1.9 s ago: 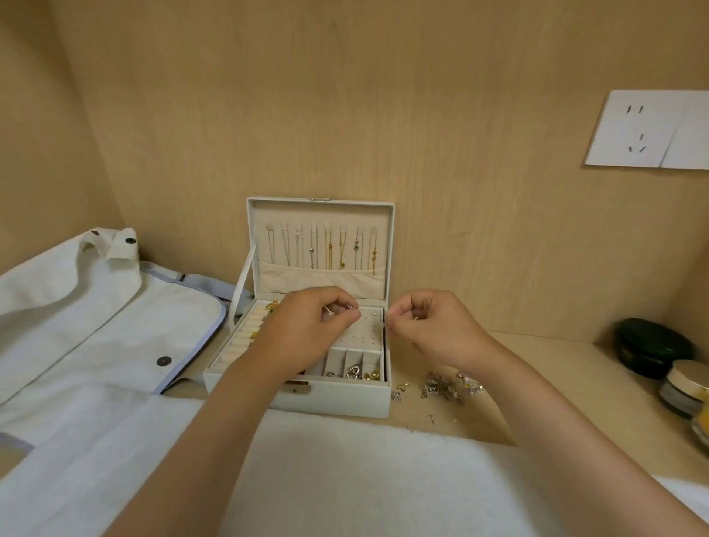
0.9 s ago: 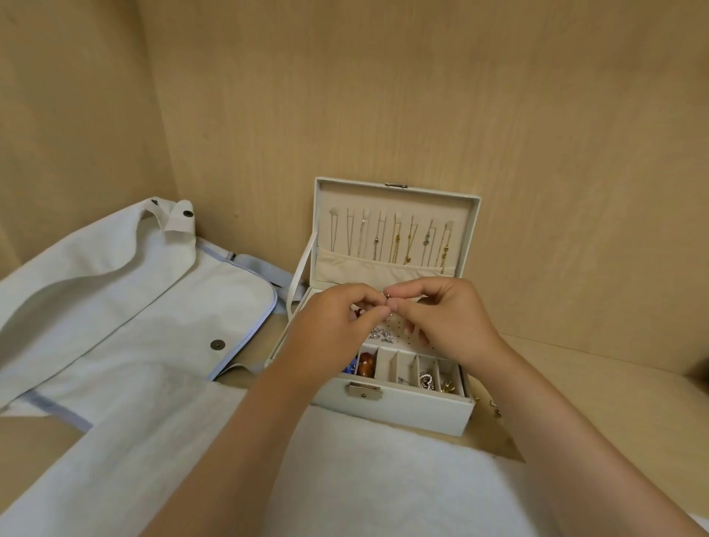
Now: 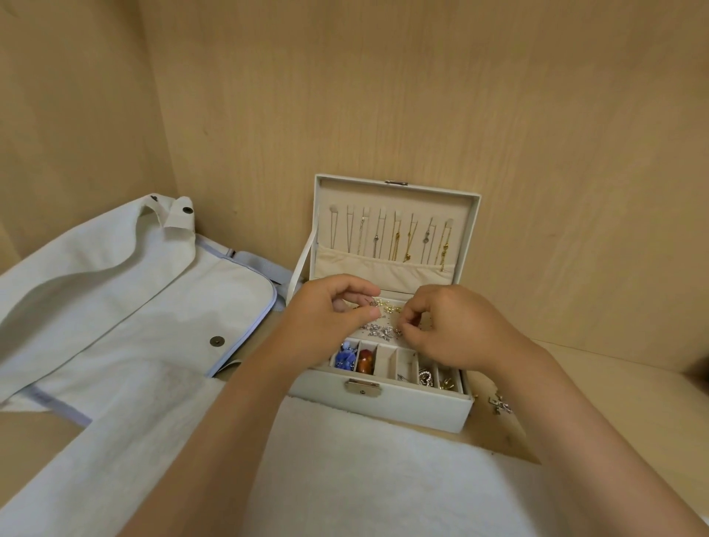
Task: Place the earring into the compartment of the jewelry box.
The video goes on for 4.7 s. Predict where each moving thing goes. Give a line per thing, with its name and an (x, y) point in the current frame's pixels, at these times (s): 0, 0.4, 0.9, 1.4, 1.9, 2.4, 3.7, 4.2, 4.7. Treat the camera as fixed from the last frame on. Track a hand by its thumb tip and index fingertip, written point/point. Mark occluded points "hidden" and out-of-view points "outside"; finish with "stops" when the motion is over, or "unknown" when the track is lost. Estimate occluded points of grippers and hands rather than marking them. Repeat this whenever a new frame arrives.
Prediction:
small silver stud earring: (374, 303) (386, 296) (386, 289) (378, 286) (361, 310) (347, 323) (367, 318) hidden hidden
left hand: (377, 311)/(380, 290) (387, 308)/(386, 296) (378, 292)/(386, 288) (371, 282)/(379, 286) (340, 317)/(364, 310) (326, 307)/(345, 305) (349, 314)/(357, 306) (377, 325)/(389, 310) (402, 326)/(415, 308)
right hand: (401, 322)/(396, 326) (383, 313)/(383, 290) (387, 296)/(386, 284) (379, 292)/(376, 280) (365, 312)/(361, 306) (349, 324)/(345, 322) (392, 304)/(379, 301) (398, 332)/(392, 329) (462, 329)/(450, 323)

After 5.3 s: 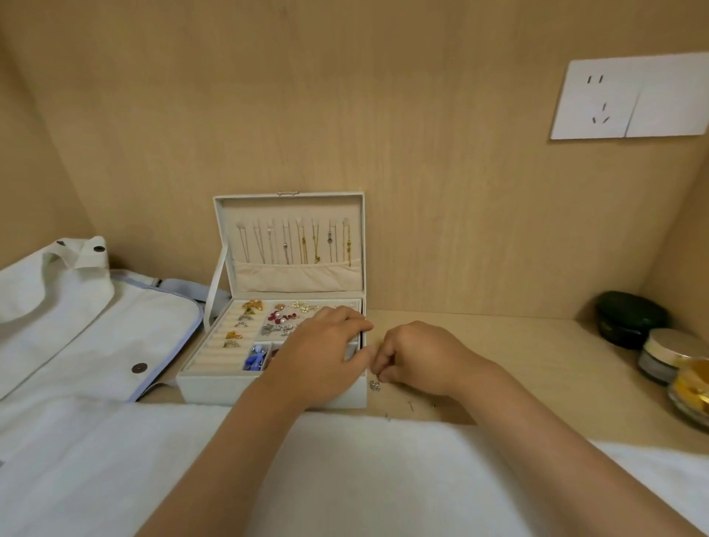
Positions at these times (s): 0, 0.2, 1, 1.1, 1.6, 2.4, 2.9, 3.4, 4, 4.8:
small silver stud earring: hidden (376, 349) (345, 320) (345, 320) (289, 301) hidden hidden hidden hidden (293, 289)
small silver stud earring: (374, 385) (374, 385) (373, 386) (373, 388) (355, 311) (300, 302) (319, 304) (299, 311) (302, 330) hidden
left hand: (373, 341)/(376, 318) (377, 344)/(378, 319) (346, 323)/(341, 319) (345, 323)/(341, 319) (293, 305)/(295, 295) (293, 316)/(298, 309) (314, 324)/(324, 315) (291, 310)/(297, 306) (281, 310)/(285, 305) (287, 289)/(299, 285)
right hand: (381, 376)/(371, 372) (374, 354)/(377, 358) (375, 389)/(372, 377) (370, 388)/(369, 379) (355, 314)/(355, 318) (300, 306)/(291, 296) (320, 305)/(317, 302) (301, 311)/(300, 307) (304, 330)/(302, 334) (296, 292)/(295, 284)

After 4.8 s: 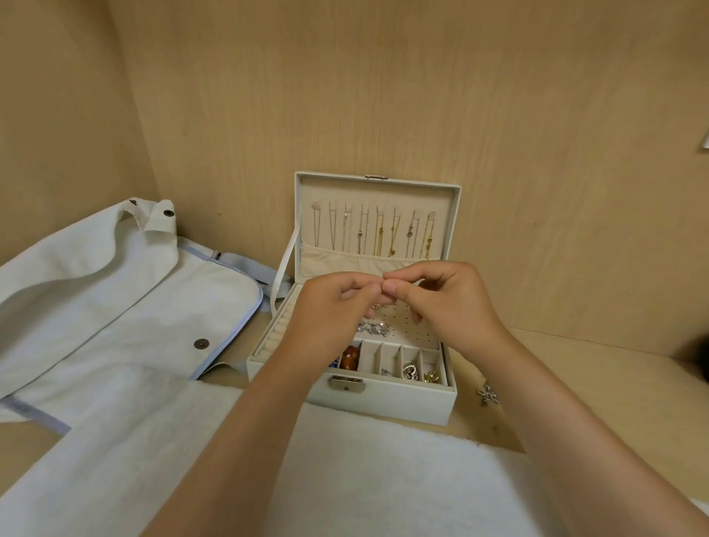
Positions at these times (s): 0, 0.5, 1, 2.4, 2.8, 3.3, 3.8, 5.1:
small silver stud earring: (382, 283) (381, 286) (379, 289) (359, 285) (360, 283) (361, 282) (358, 309) (358, 314)
left hand: (376, 283)/(389, 280) (395, 330)/(401, 325) (380, 293)/(380, 285) (353, 278)/(365, 276) (355, 274)/(358, 273) (359, 278)/(361, 275) (339, 309)/(356, 298) (346, 312)/(360, 297)
right hand: (385, 287)/(384, 278) (401, 289)/(397, 286) (383, 297)/(380, 287) (358, 290)/(356, 261) (363, 284)/(355, 273) (360, 288)/(357, 278) (361, 308)/(360, 308) (371, 312)/(358, 313)

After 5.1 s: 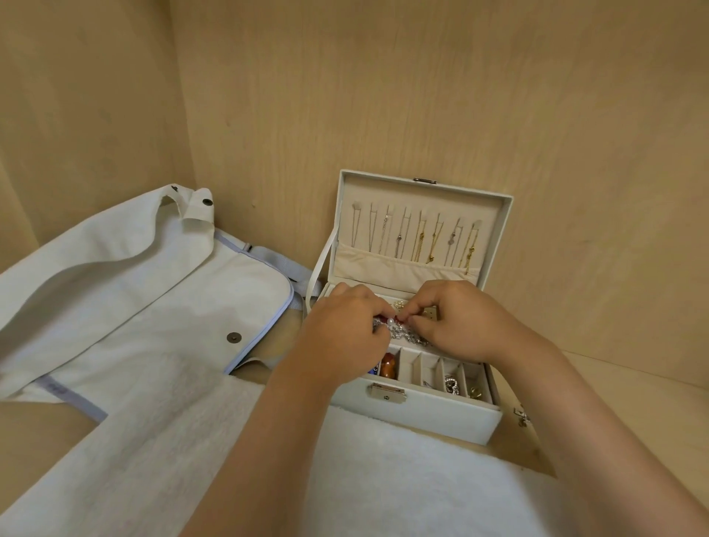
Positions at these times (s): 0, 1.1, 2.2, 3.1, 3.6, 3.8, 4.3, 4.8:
multicolored crystal earring: hidden outside outside (684, 445) (681, 406) (644, 377) (467, 343) hidden
small crystal drop earring: hidden hidden (595, 375) (560, 387) (550, 354) (483, 336) (423, 323) (405, 324)
left hand: (385, 317)/(398, 303) (576, 402)/(587, 397) (604, 381)/(615, 376) (566, 387)/(572, 387) (542, 331)/(554, 338) (492, 304)/(498, 313) (421, 328)/(426, 320) (402, 318)/(402, 313)
right hand: (409, 320)/(395, 319) (602, 413)/(592, 412) (599, 369)/(589, 389) (584, 401)/(584, 407) (584, 372)/(571, 362) (550, 344)/(546, 340) (439, 333)/(431, 319) (415, 347)/(408, 329)

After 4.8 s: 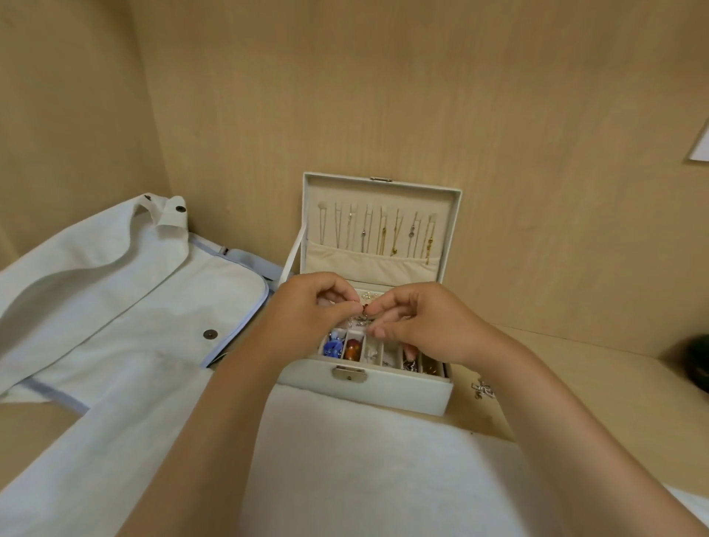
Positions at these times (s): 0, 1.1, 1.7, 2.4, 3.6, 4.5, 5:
silver dangling earring: hidden hidden (530, 380) (523, 379) (502, 361) (504, 354) (437, 330)
silver dangling earring: hidden hidden hidden hidden hidden (496, 374) (475, 324)
left hand: (361, 306)/(360, 301) (371, 337)/(380, 324) (491, 333)/(502, 324) (505, 354)/(517, 357) (499, 344)/(502, 352) (500, 339)/(507, 340) (437, 310)/(442, 313)
right hand: (374, 331)/(367, 315) (375, 338)/(370, 340) (534, 367)/(518, 359) (525, 387)/(527, 384) (514, 365)/(501, 361) (497, 365)/(497, 376) (477, 312)/(472, 319)

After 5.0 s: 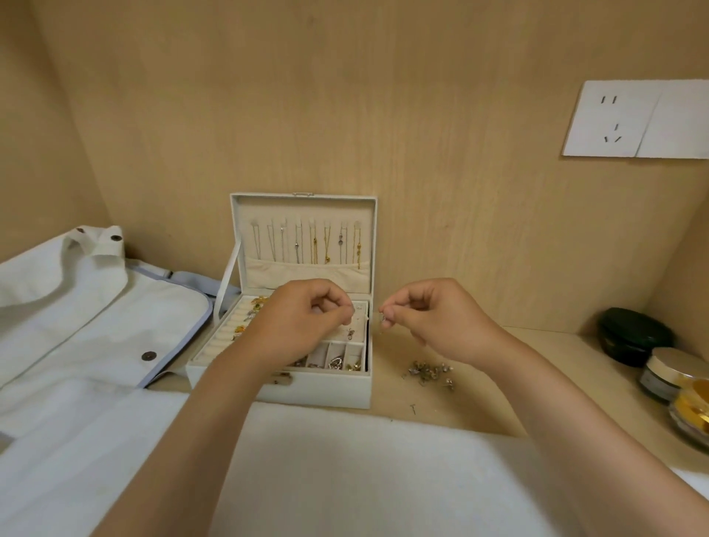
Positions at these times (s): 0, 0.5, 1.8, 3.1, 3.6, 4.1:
silver dangling earring: (350, 329) (320, 330) hidden hidden hidden hidden
silver dangling earring: (385, 320) (334, 348) hidden hidden hidden hidden
tiny silver earring: hidden hidden hidden (421, 379) (420, 360) (417, 343)
left hand: (351, 310)/(353, 312) (322, 317)/(323, 317) (331, 340)/(339, 322) (409, 357)/(408, 361) (397, 333)/(401, 335) (412, 337)/(415, 332)
right hand: (387, 309)/(382, 315) (337, 340)/(332, 344) (387, 319)/(386, 326) (422, 384)/(415, 375) (415, 357)/(414, 360) (413, 353)/(410, 344)

